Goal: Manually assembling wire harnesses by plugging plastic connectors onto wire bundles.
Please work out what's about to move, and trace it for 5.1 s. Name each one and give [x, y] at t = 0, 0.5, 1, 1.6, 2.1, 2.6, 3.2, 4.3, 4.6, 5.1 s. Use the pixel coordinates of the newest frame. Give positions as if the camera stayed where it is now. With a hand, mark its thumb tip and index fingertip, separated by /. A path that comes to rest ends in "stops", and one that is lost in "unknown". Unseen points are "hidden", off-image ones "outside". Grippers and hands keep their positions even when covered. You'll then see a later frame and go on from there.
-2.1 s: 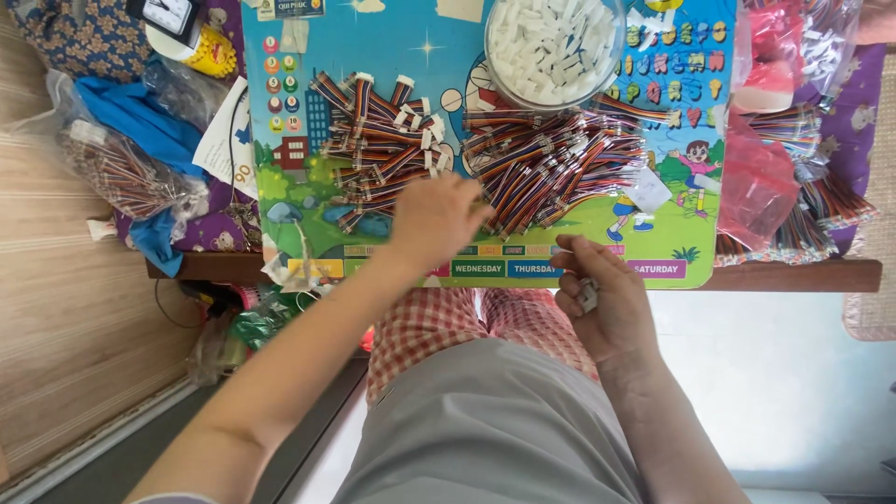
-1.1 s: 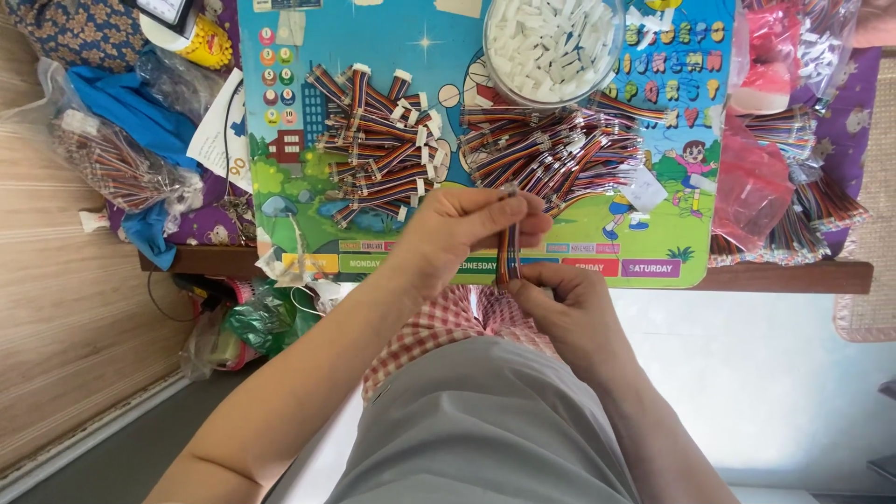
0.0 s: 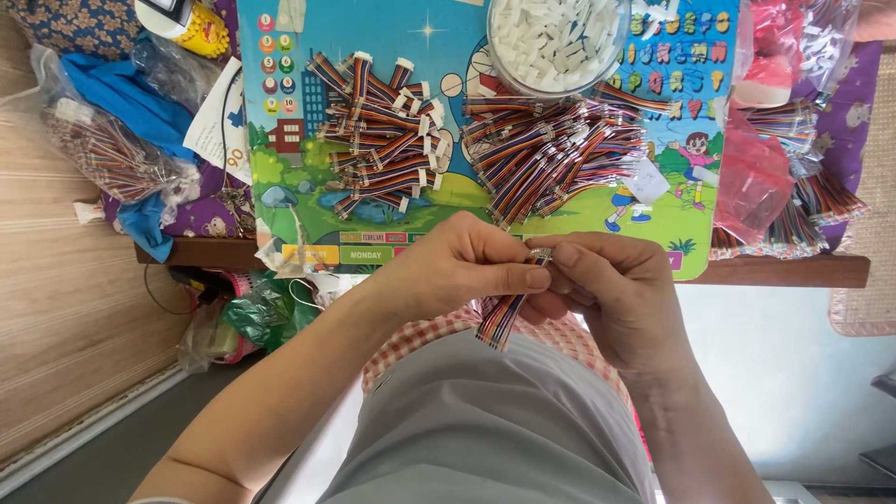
multicolored ribbon wire bundle: [510, 300] [490, 272] [490, 285] [486, 286] [493, 278] [490, 280] [493, 280] [492, 280] [491, 280] [489, 270]
small white plastic connector: hidden [555, 252] [536, 274] [546, 266] [548, 271] [545, 271] [552, 268] [545, 275] [539, 274] [533, 267]
handful of white plastic connectors: hidden [572, 287] [576, 312] hidden hidden hidden [602, 311] hidden hidden [584, 289]
left hand: [557, 277]/[542, 306] [517, 247]/[525, 264] [517, 287]/[521, 296] [523, 291]/[530, 299] [526, 283]/[531, 291] [520, 286]/[525, 298] [529, 278]/[533, 297] [522, 277]/[530, 293] [517, 284]/[529, 292] [522, 278]/[527, 302]
right hand: [558, 250]/[537, 242] [558, 267]/[534, 225] [544, 283]/[529, 267] [554, 274]/[539, 246] [556, 284]/[544, 252] [549, 284]/[540, 259] [557, 281]/[550, 256] [551, 287]/[546, 264] [539, 283]/[540, 260] [524, 280]/[533, 259]

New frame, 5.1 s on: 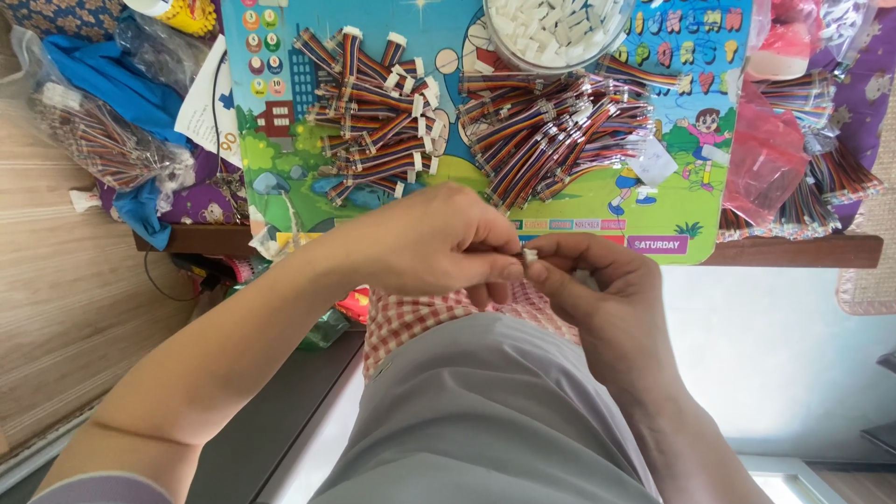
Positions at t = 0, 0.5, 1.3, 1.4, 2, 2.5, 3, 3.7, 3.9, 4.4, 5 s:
multicolored ribbon wire bundle: [483, 262] [481, 261] [344, 115] stops
multicolored ribbon wire bundle: hidden hidden hidden hidden [518, 178] [544, 213] [533, 206] [522, 247] [501, 253] [499, 270] [495, 279]
small white plastic connector: [529, 259] [526, 258] [369, 84] stops
small white plastic connector: hidden hidden hidden hidden hidden hidden hidden hidden [572, 253] [557, 232] [538, 261]
handful of white plastic connectors: [584, 280] [576, 280] [574, 276] [568, 277] [533, 251] [573, 277] [581, 272] [594, 265] [592, 276] [583, 278] [576, 292]
left hand: [518, 270]/[523, 295] [504, 252]/[491, 275] [481, 152]/[473, 141] [481, 140]/[471, 144] [513, 179]/[493, 200] [506, 150]/[512, 177] [554, 199]/[561, 205] [549, 230]/[556, 235] [528, 235]/[540, 242] [524, 267]/[536, 271] [524, 281]/[534, 281]
right hand: [521, 271]/[531, 248] [525, 268]/[531, 252] [553, 223]/[540, 216] [546, 224]/[533, 214] [512, 197]/[495, 202] [542, 231]/[555, 264] [527, 257]/[521, 258] [585, 214]/[560, 183] [576, 250]/[558, 207] [557, 239]/[537, 211] [542, 265]/[520, 237]

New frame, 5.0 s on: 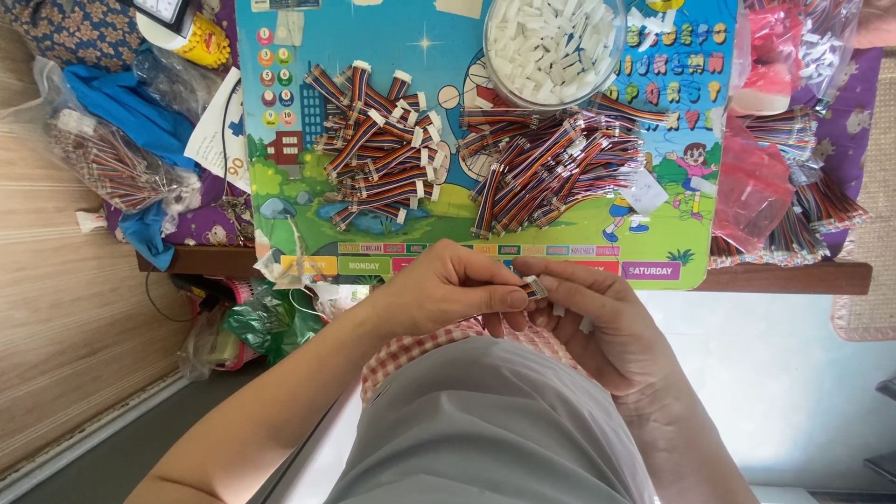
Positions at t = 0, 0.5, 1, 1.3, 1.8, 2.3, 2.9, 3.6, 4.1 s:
multicolored ribbon wire bundle: [496, 302] [480, 308] [471, 305] [476, 305] [481, 303] [484, 294] [487, 288] [484, 279] [481, 272]
handful of white plastic connectors: [573, 316] [583, 326] [588, 334] [584, 331] [583, 336] hidden hidden [575, 293] [564, 292]
left hand: [523, 305]/[532, 306] [510, 309]/[517, 315] [511, 313]/[520, 319] [511, 312]/[524, 317] [509, 315]/[522, 316] [513, 295]/[527, 303] [512, 270]/[516, 298] [515, 280]/[516, 310] [507, 264]/[496, 295]
right hand: [540, 289]/[519, 263] [548, 303]/[537, 288] [552, 309]/[540, 285] [551, 308]/[536, 285] [543, 307]/[535, 288] [535, 298]/[537, 277] [534, 292]/[538, 276] [527, 279]/[534, 259] [519, 278]/[522, 264]

